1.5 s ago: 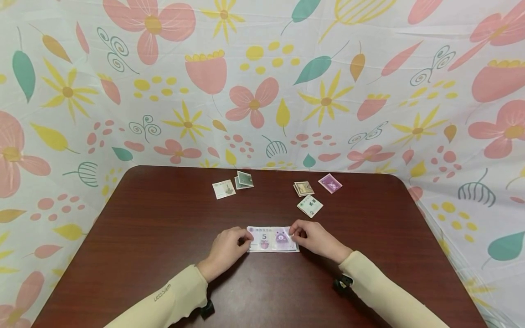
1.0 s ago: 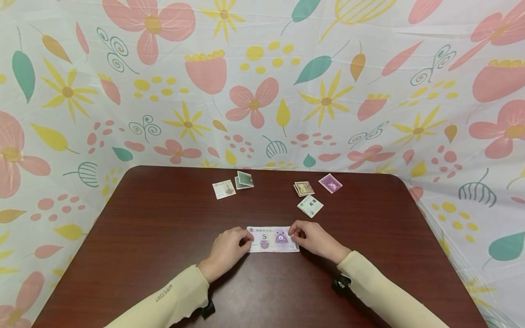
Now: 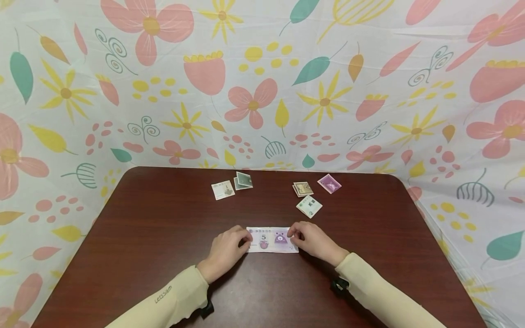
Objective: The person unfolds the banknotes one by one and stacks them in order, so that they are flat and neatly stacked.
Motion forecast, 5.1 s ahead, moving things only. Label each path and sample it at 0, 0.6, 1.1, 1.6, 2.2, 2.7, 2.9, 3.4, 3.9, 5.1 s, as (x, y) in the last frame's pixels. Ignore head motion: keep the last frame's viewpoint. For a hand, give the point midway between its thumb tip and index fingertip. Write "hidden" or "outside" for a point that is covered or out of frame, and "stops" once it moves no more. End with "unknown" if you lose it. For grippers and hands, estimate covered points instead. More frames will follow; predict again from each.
pale green 2 banknote: (308, 206) (308, 206) (308, 206) (308, 207) (309, 211) (310, 216) (309, 217) (305, 217) (298, 216) (275, 228)
left hand: (259, 242) (258, 243) (258, 243) (258, 243) (257, 243) (258, 243) (258, 243) (257, 243) (258, 243) (267, 232)
right hand: (299, 238) (303, 232) (320, 206) (322, 202) (325, 207) (327, 210) (326, 210) (323, 211) (316, 210) (296, 225)

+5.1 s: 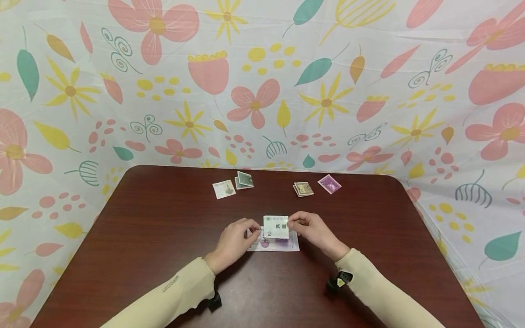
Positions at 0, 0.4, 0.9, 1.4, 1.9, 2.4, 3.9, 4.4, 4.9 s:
pale green 2 banknote: (276, 227) (273, 229) (271, 227) (272, 228) (273, 227) (273, 228) (273, 237) stops
left hand: (268, 231) (269, 230) (266, 229) (267, 230) (260, 230) (257, 231) (261, 239) stops
right hand: (296, 224) (293, 226) (290, 223) (291, 217) (301, 221) (304, 223) (301, 233) stops

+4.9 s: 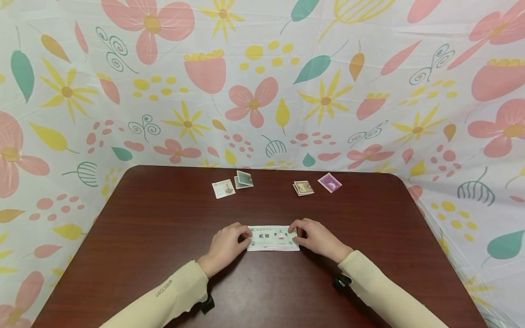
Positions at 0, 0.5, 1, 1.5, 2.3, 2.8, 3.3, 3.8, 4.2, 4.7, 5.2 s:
cream 1 banknote: (223, 189) (223, 189) (223, 189) (224, 189) (223, 188) (222, 193) (227, 201) (241, 207) (252, 216) (261, 225) (269, 230)
left hand: (259, 238) (241, 211) (226, 188) (224, 186) (220, 187) (219, 191) (224, 197) (239, 201) (250, 208) (260, 216) (269, 220)
right hand: (301, 236) (301, 237) (301, 237) (301, 237) (301, 237) (301, 237) (301, 237) (301, 237) (301, 237) (300, 236) (293, 229)

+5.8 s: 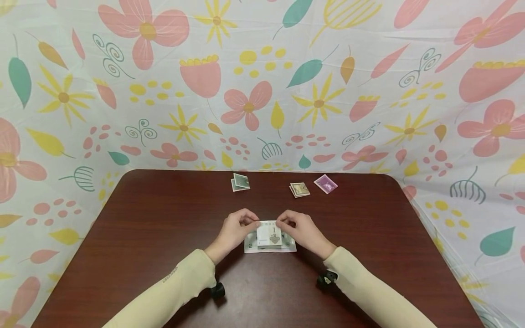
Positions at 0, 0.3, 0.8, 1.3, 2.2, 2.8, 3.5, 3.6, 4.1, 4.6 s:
left hand: (268, 223) (266, 223) (268, 226) (265, 224) (257, 224) (255, 223) (257, 232) (257, 233) (257, 234) (255, 237)
right hand: (285, 224) (287, 221) (286, 219) (287, 217) (296, 222) (297, 222) (298, 231) (298, 232) (295, 233) (294, 235)

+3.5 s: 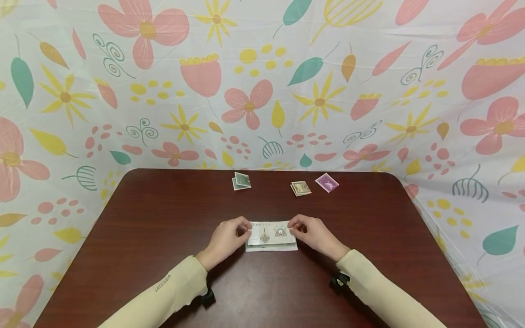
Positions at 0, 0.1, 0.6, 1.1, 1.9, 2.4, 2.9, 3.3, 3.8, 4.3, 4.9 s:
magenta banknote: (327, 182) (327, 182) (327, 182) (327, 182) (327, 182) (327, 182) (326, 183) (327, 183) (328, 184) (329, 190) (318, 201)
right hand: (299, 230) (299, 231) (296, 232) (295, 233) (303, 225) (335, 192) (342, 183) (341, 186) (346, 185) (347, 189) (336, 198)

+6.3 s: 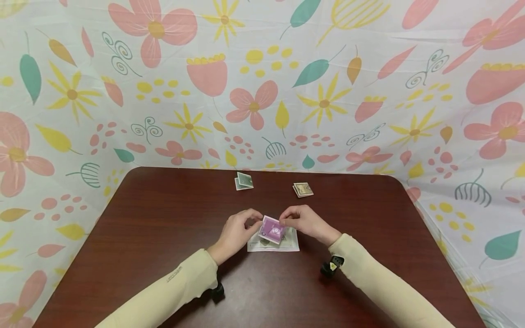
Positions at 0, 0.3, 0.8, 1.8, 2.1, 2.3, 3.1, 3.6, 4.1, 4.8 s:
magenta banknote: (272, 230) (272, 230) (273, 225) (269, 219) (269, 220) (270, 223) (271, 235) stops
left hand: (270, 221) (272, 223) (274, 221) (261, 215) (258, 217) (261, 222) (263, 235) (262, 237) (262, 230) (244, 184)
right hand: (288, 222) (287, 223) (288, 212) (298, 216) (298, 218) (298, 221) (297, 233) stops

